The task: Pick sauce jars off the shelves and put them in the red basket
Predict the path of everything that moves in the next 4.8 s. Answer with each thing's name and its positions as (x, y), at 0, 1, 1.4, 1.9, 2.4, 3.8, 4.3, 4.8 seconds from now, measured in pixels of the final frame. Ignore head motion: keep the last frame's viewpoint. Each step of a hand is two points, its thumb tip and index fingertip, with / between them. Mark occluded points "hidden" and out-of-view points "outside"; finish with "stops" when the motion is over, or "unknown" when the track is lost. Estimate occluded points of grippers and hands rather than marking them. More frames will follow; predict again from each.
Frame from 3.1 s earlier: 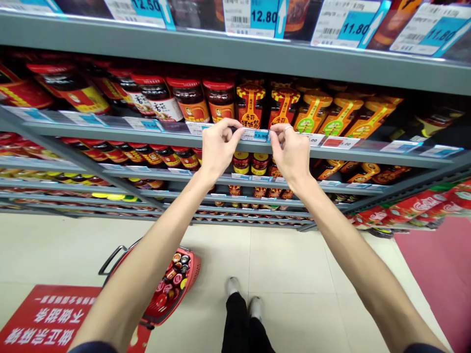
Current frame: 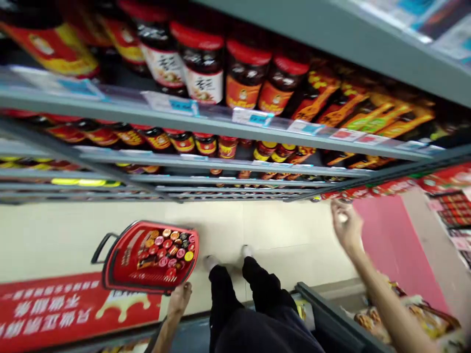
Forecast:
red-lidded sauce jar with yellow label: hidden hidden hidden hidden hidden hidden (161, 273) (106, 306)
left hand: (199, 269)/(202, 278) (369, 120)/(374, 98) (369, 120)/(377, 98) (389, 127)/(397, 100) (390, 120)/(388, 105) (176, 290)/(172, 290) (170, 263)/(166, 261) (121, 311)/(117, 296)
right hand: (348, 197)/(345, 190) (389, 116)/(383, 101) (389, 118)/(380, 106) (414, 128)/(426, 101) (416, 122)/(414, 106) (238, 276)/(239, 266) (229, 280)/(229, 263) (203, 282)/(203, 274)

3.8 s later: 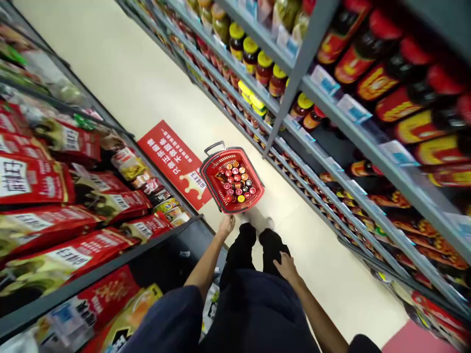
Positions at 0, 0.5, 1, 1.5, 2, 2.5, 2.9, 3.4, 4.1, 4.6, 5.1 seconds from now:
red-lidded sauce jar with yellow label: hidden (229, 190) (226, 193) (336, 335) hidden hidden hidden hidden hidden hidden hidden
left hand: (241, 219)/(238, 215) (237, 191)/(236, 188) (232, 207)/(233, 194) outside/(352, 298) unknown
right hand: (277, 259)/(280, 251) (263, 249)/(272, 238) (261, 237)/(262, 230) outside/(369, 323) unknown

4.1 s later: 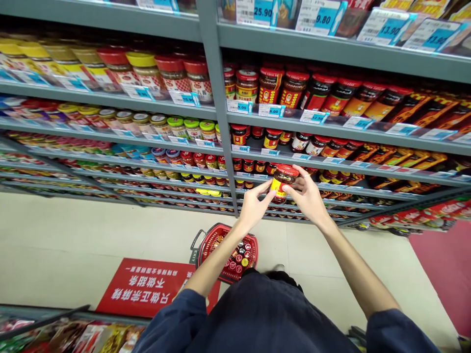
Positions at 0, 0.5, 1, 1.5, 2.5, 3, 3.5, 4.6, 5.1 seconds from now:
red-lidded sauce jar with yellow label: (283, 182) (290, 179) (295, 146) (291, 142) (288, 142) stops
left hand: (277, 192)/(276, 178) (284, 188)/(281, 176) (294, 146)/(294, 141) (294, 141)/(290, 142) (278, 134)/(277, 131) (276, 137)/(270, 130) (267, 149)/(262, 149) (264, 149)/(263, 149) (292, 154)/(292, 151)
right hand: (284, 187)/(292, 165) (292, 186)/(300, 162) (294, 155)/(302, 135) (291, 149)/(296, 133) (293, 137)/(291, 134) (296, 144)/(296, 136) (280, 151)/(279, 149) (279, 153)/(278, 152) (307, 149)/(311, 140)

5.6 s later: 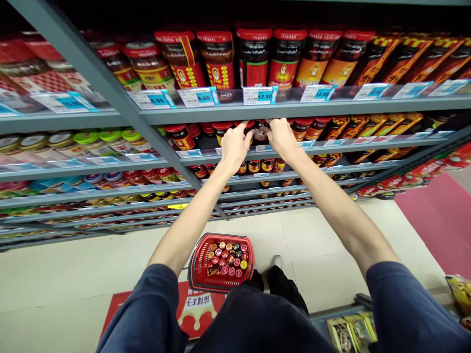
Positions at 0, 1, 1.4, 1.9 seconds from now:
left hand: (254, 131)/(252, 124) (249, 131)/(245, 125) (231, 138)/(227, 130) (227, 137)/(219, 131)

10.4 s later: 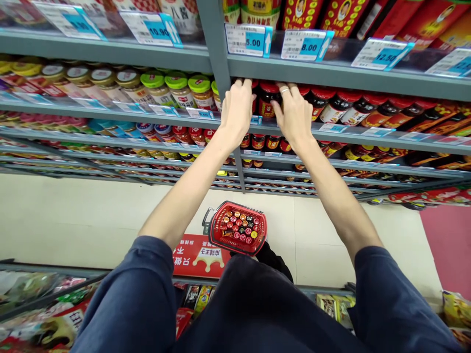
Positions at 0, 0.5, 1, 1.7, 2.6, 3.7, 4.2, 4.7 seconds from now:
left hand: (264, 93)/(255, 84) (257, 97)/(247, 89) (260, 98)/(253, 92) (242, 115)/(239, 114) (240, 108)/(235, 114) (240, 112)/(239, 118) (244, 126)/(243, 122) (231, 265)/(229, 264)
right hand: (270, 100)/(274, 81) (269, 99)/(272, 83) (272, 101)/(272, 85) (257, 116)/(258, 113) (258, 115)/(257, 118) (266, 116)/(264, 119) (263, 137)/(262, 132) (262, 257)/(264, 254)

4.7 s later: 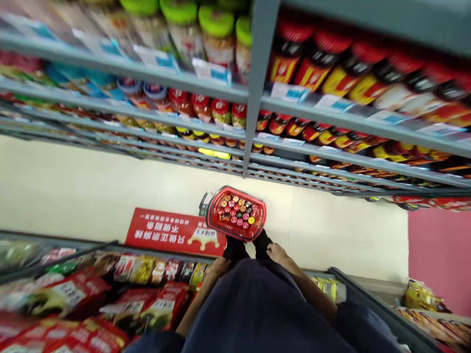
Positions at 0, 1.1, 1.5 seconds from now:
sauce jar with orange-yellow wrapper: hidden (222, 216) (229, 225)
left hand: (233, 258)/(230, 255) (208, 248)/(212, 250) (220, 227)/(225, 217)
right hand: (264, 251)/(266, 248) (221, 218)/(224, 215) (231, 220)/(230, 221)

